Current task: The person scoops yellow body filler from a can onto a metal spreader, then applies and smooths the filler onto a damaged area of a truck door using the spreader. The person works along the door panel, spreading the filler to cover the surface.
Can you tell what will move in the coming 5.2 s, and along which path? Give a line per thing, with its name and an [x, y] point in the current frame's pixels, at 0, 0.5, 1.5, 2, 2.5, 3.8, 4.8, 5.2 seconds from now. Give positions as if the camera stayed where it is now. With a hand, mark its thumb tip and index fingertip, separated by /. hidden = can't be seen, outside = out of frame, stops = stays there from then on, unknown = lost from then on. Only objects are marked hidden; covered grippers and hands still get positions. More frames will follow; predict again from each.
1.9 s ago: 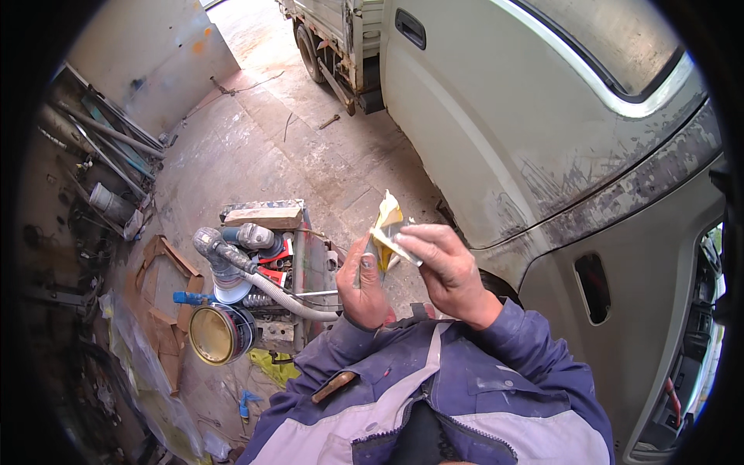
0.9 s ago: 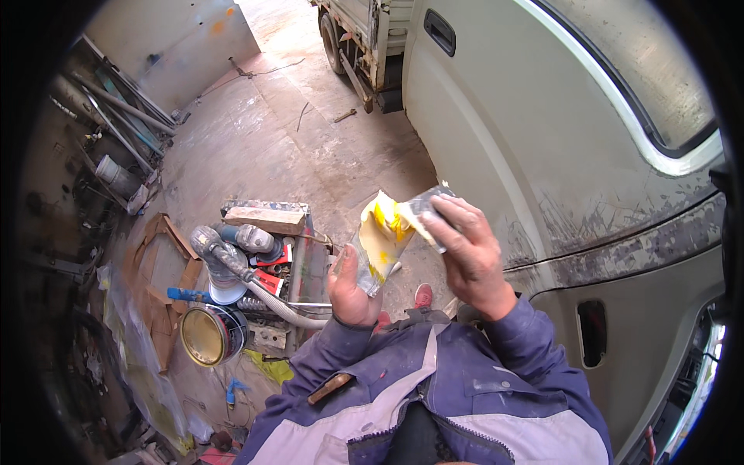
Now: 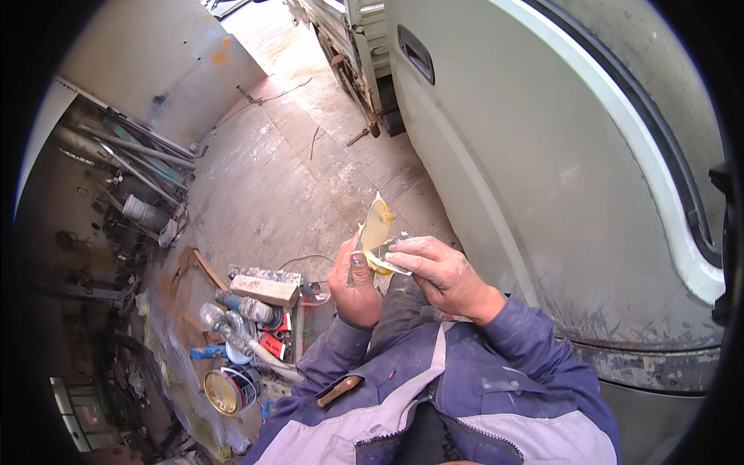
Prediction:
long metal spreader with yellow filler: [372, 229] [319, 151] [262, 82] [280, 61] [267, 71] [262, 89] [248, 64] [252, 69]
short dark metal spreader: [392, 256] [335, 106] [267, 65] [305, 34] [275, 65] [264, 66] [251, 64] [259, 61]
left hand: [356, 252]/[361, 231] [287, 163]/[307, 151] [249, 88]/[257, 91] [260, 64]/[275, 62] [255, 69]/[272, 67] [249, 82]/[267, 83] [236, 71]/[249, 66] [239, 68]/[255, 69]
right hand: [412, 270]/[391, 257] [341, 119]/[334, 102] [278, 74]/[264, 64] [303, 42]/[302, 33] [280, 74]/[274, 58] [260, 75]/[268, 61] [249, 74]/[248, 65] [254, 70]/[259, 60]

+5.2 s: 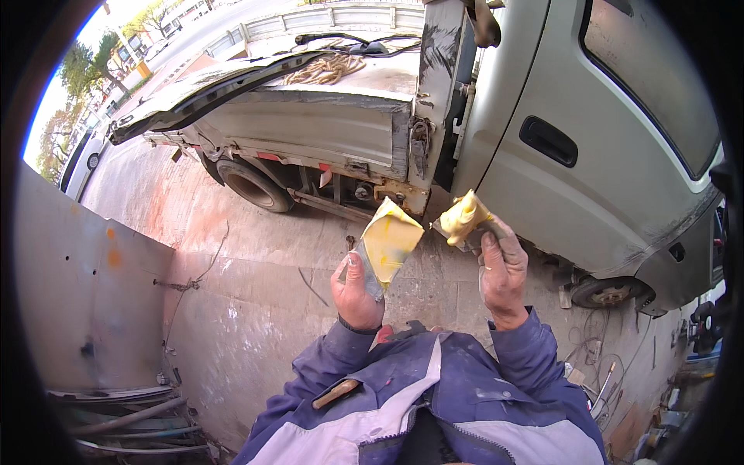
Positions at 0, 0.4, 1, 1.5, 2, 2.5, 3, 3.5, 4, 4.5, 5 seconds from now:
long metal spreader with yellow filler: [386, 244] [411, 261] [395, 233] [407, 236] [416, 250] [407, 224] [437, 246] [419, 229] [423, 256] [415, 249] [409, 232]
short dark metal spreader: [467, 222] [449, 249] [427, 265] [424, 271] [461, 240] [442, 249] [469, 240] [425, 281] [473, 240] [471, 248] [447, 266]
left hand: [353, 256]/[375, 241] [375, 257]/[402, 245] [359, 243]/[382, 233] [386, 256]/[394, 235] [379, 247]/[405, 232] [369, 238]/[397, 225] [425, 271]/[424, 246] [390, 243]/[401, 223] [389, 245]/[417, 233] [380, 241]/[409, 231] [368, 230]/[395, 223]
right hand: [480, 241]/[470, 220] [454, 265]/[448, 240] [435, 291]/[417, 273] [442, 288]/[426, 273] [465, 255]/[464, 226] [436, 285]/[420, 264] [483, 241]/[469, 227] [443, 291]/[434, 275] [473, 260]/[480, 228] [484, 264]/[475, 237] [454, 286]/[441, 268]

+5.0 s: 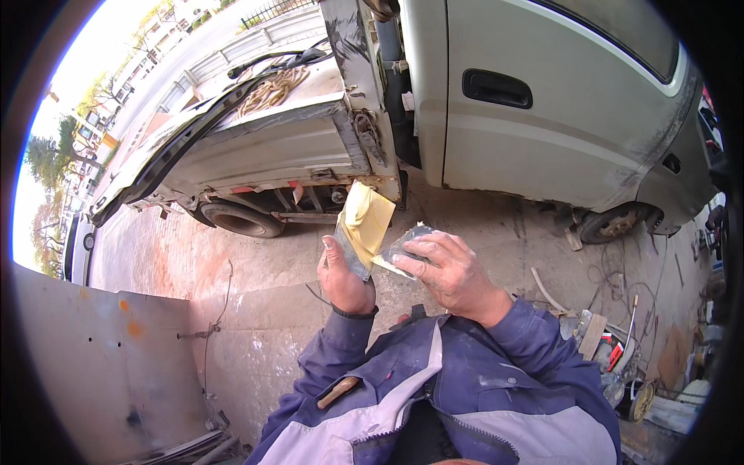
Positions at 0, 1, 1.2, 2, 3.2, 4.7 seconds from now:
long metal spreader with yellow filler: [364, 227] [385, 246] [379, 241] [385, 216] [359, 221] [378, 230]
short dark metal spreader: [406, 250] [417, 225] [416, 220] [402, 227] [389, 236] [432, 175]
left hand: [321, 238]/[350, 222] [345, 248]/[374, 230] [338, 246]/[366, 227] [377, 246]/[375, 227] [320, 240]/[349, 225] [325, 234]/[356, 216]
right hand: [421, 268]/[398, 254] [425, 240]/[415, 212] [436, 232]/[419, 207] [416, 239]/[402, 222] [402, 266]/[375, 254] [437, 196]/[429, 166]

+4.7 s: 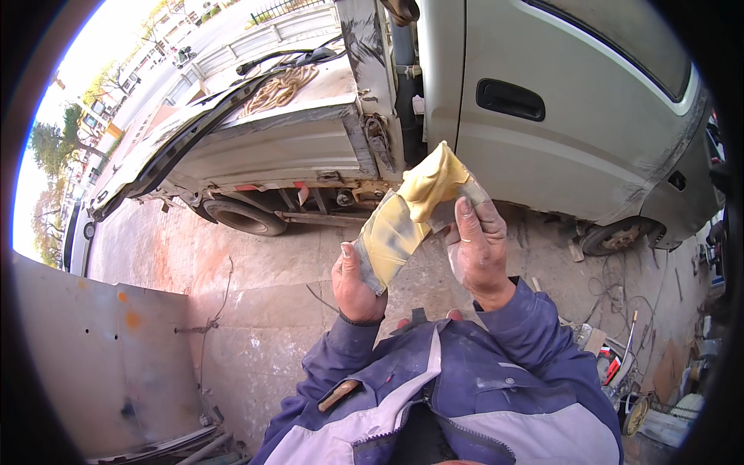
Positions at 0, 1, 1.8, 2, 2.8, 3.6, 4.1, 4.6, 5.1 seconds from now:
long metal spreader with yellow filler: [388, 241] [404, 283] [397, 252] [397, 254] [384, 248] [382, 232] [396, 257] [394, 257] [394, 244]
short dark metal spreader: [448, 189] [447, 226] [436, 235] [431, 237] [436, 235] [397, 260] [458, 218] [430, 233] [420, 236]
left hand: [335, 244]/[367, 226] [368, 257]/[394, 263] [360, 250]/[388, 238] [359, 250]/[388, 238] [341, 252]/[371, 237] [370, 260]/[374, 236] [346, 263]/[379, 245] [347, 261]/[380, 245] [379, 267]/[381, 241]
right hand: [452, 211]/[445, 180] [459, 206]/[438, 200] [440, 257]/[435, 229] [437, 260]/[431, 232] [446, 253]/[436, 232] [419, 272]/[401, 258] [467, 241]/[461, 210] [440, 260]/[423, 241] [432, 255]/[422, 235]

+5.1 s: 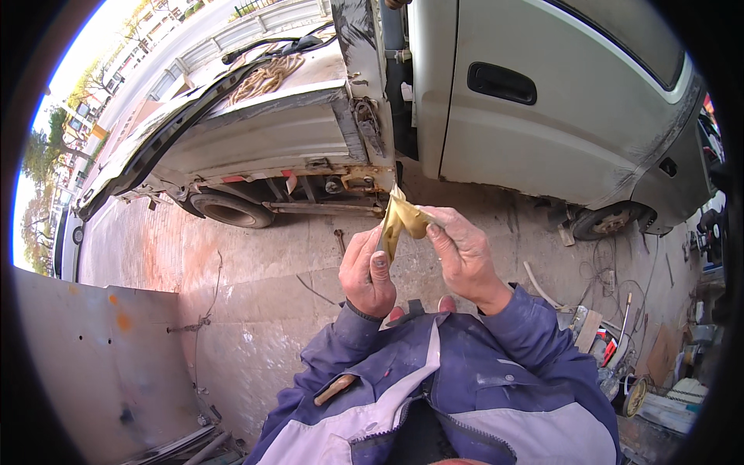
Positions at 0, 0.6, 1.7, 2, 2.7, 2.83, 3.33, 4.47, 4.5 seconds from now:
long metal spreader with yellow filler: [391, 226] [400, 235] [409, 225] [398, 213] [394, 227] [402, 222] [462, 193] [577, 209] [580, 209]
short dark metal spreader: [417, 217] [451, 189] [443, 208] [411, 245] [436, 236] [470, 208] [498, 203] [617, 229] [622, 228]
left hand: [376, 249]/[377, 224] [346, 237]/[382, 216] [393, 256]/[392, 223] [381, 238]/[385, 211] [347, 223]/[387, 206] [352, 219]/[390, 204] [442, 201]/[449, 186] [565, 177]/[578, 193] [568, 177]/[581, 193]
right hand: [430, 236]/[419, 216] [455, 211]/[447, 182] [455, 210]/[440, 196] [426, 260]/[413, 242] [447, 244]/[438, 219] [475, 235]/[473, 206] [500, 229]/[503, 205] [611, 248]/[623, 225] [615, 248]/[627, 226]

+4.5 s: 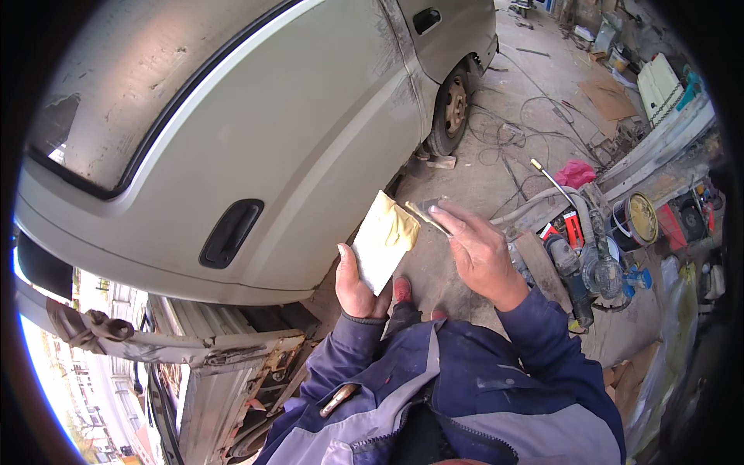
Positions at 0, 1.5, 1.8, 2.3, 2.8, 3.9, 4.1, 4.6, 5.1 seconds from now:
long metal spreader with yellow filler: [384, 242] [365, 121] [381, 85] [406, 64] [387, 54] [381, 64] [388, 57] [381, 68] [384, 76]
short dark metal spreader: [429, 215] [395, 105] [409, 73] [431, 62] [394, 83] [403, 71] [418, 55] [434, 42] [418, 49]
left hand: [337, 246]/[368, 224] [328, 118]/[357, 111] [349, 87]/[375, 86] [387, 68]/[394, 69] [367, 52]/[378, 53] [348, 61]/[372, 63] [370, 59]/[380, 60] [346, 65]/[372, 68] [349, 70]/[375, 71]
right hand: [449, 236]/[430, 210] [404, 113]/[393, 93] [409, 97]/[392, 79] [442, 62]/[434, 59] [411, 88]/[402, 76] [407, 85]/[393, 72] [424, 67]/[418, 54] [438, 51]/[432, 40] [424, 67]/[414, 49]

